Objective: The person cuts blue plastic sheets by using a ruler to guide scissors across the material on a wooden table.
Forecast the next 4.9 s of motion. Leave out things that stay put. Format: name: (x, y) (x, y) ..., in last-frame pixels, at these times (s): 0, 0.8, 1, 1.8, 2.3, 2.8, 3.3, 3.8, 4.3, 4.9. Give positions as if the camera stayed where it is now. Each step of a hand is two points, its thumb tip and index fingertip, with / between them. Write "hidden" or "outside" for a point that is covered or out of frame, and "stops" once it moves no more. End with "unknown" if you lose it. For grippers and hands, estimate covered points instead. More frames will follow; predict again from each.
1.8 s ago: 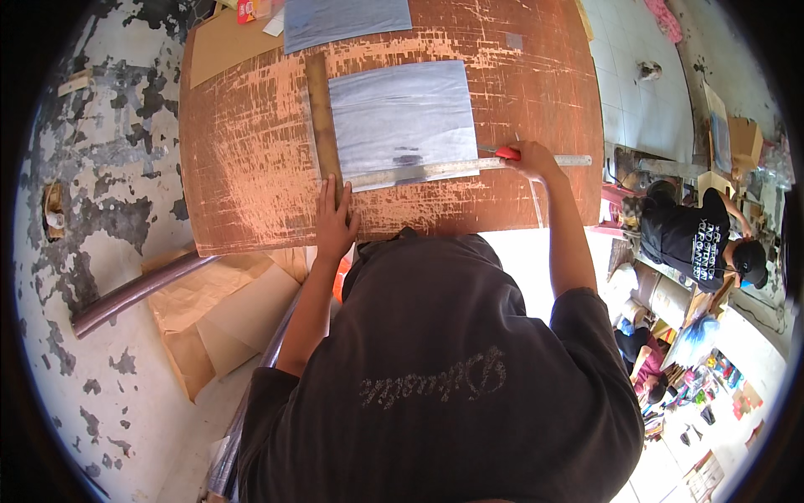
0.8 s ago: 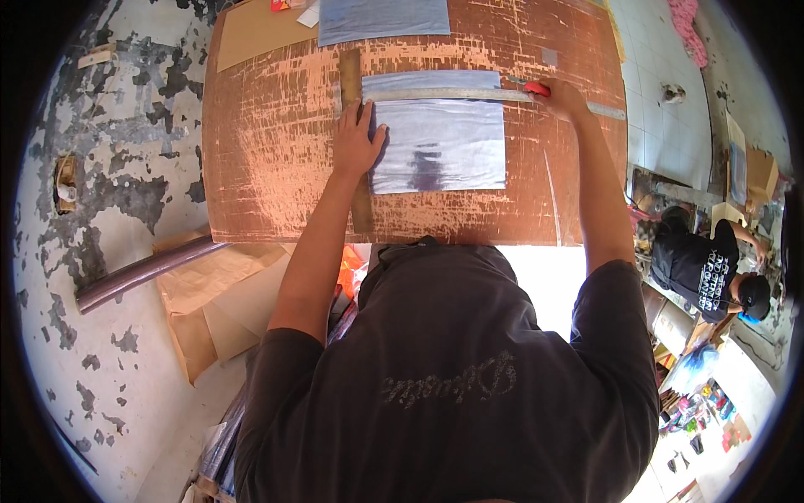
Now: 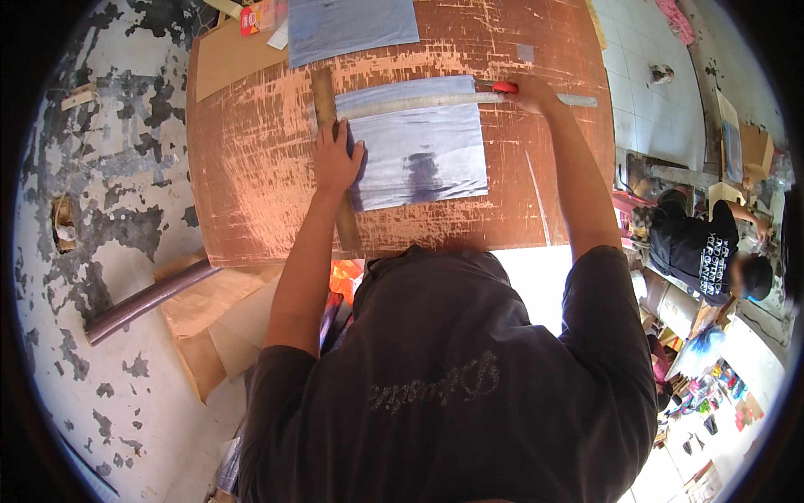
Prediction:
long silver metal ruler: (460, 98) (509, 92) (525, 105) (545, 122) stops
red utility knife: (502, 87) (568, 125) (572, 147) (384, 152) (350, 102) (355, 138) (368, 236) (351, 106) (360, 152) (358, 144)
left hand: (360, 143)/(343, 119) (338, 146)/(328, 114) (335, 170)/(324, 118) (343, 186)/(334, 114) stops
right hand: (500, 96)/(507, 88) (558, 128)/(565, 125) (566, 147)/(573, 147) (376, 160)/(388, 164) (344, 112)/(354, 114) (348, 155)/(358, 150) (361, 238)/(370, 246) (343, 114)/(355, 119) (352, 168)/(362, 162) (349, 151)/(364, 162)

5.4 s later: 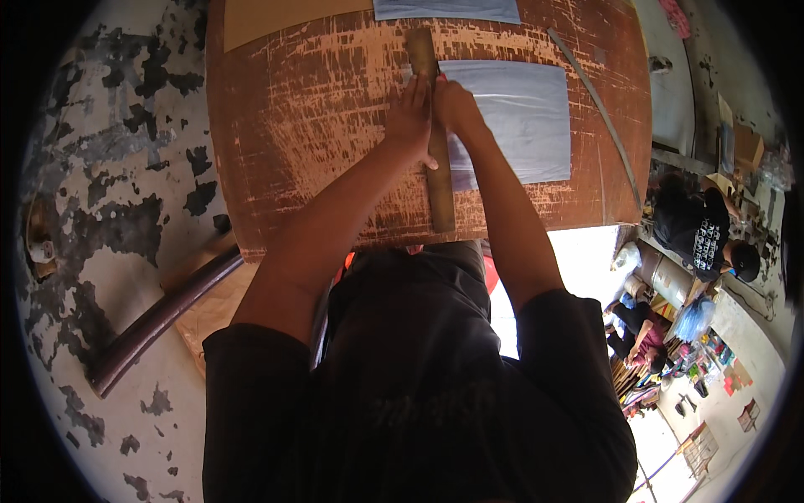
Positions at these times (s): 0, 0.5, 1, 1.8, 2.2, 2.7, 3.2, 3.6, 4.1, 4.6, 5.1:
red utility knife: (441, 75) (458, 218) (445, 72) (459, 220) (456, 96) (446, 96) (459, 215) (447, 68) (445, 139) (473, 177) (440, 70)
right hand: (432, 95)/(440, 92) (455, 221)/(459, 228) (437, 79)/(447, 84) (457, 219)/(460, 232) (452, 102)/(456, 115) (437, 111)/(445, 109) (453, 221)/(460, 229) (440, 76)/(446, 87) (441, 146)/(448, 151) (469, 181)/(473, 189) (434, 75)/(441, 82)

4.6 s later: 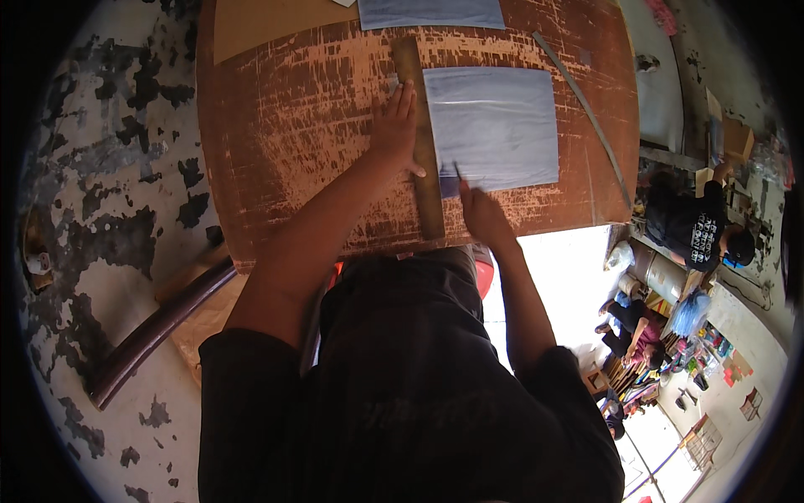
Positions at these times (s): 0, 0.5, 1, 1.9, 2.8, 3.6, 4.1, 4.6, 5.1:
red utility knife: (462, 184) (429, 78) (447, 217) (432, 86) (439, 85) (446, 141) (427, 74) (446, 200) (457, 201)
right hand: (458, 188)/(463, 196) (423, 83)/(430, 90) (446, 219)/(450, 231) (425, 100)/(431, 104) (434, 89)/(440, 107) (440, 143)/(448, 156) (423, 80)/(428, 89) (441, 203)/(446, 217) (454, 210)/(457, 218)

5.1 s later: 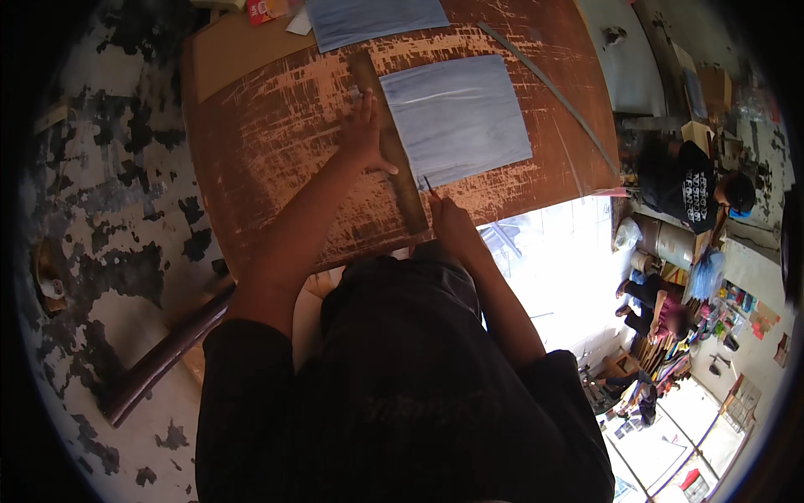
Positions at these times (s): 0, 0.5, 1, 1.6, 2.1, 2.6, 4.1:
red utility knife: (433, 192) (401, 147) (405, 159) (426, 215) (410, 171) (409, 165) (421, 209)
right hand: (430, 200)/(438, 210) (401, 150)/(408, 164) (401, 181)/(400, 174) (423, 231)/(428, 229) (412, 176)/(417, 184) (407, 176)/(414, 180) (413, 225)/(419, 222)

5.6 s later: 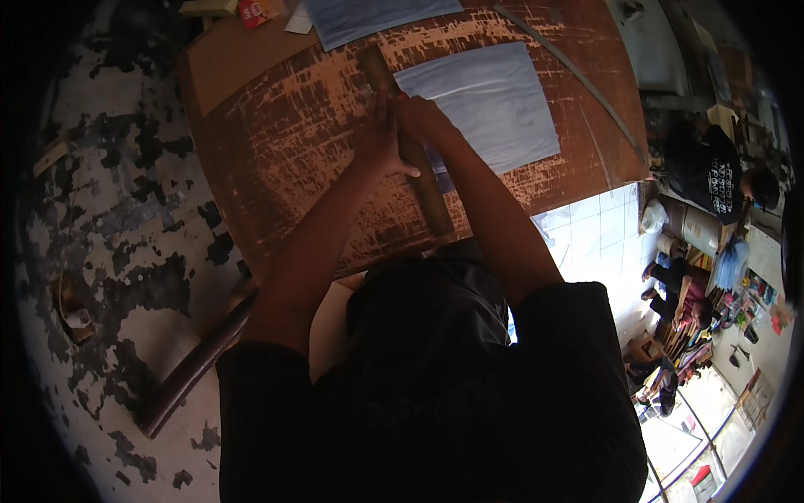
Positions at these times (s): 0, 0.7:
red utility knife: (401, 94) (443, 197)
right hand: (396, 119)/(401, 110) (440, 212)/(443, 207)

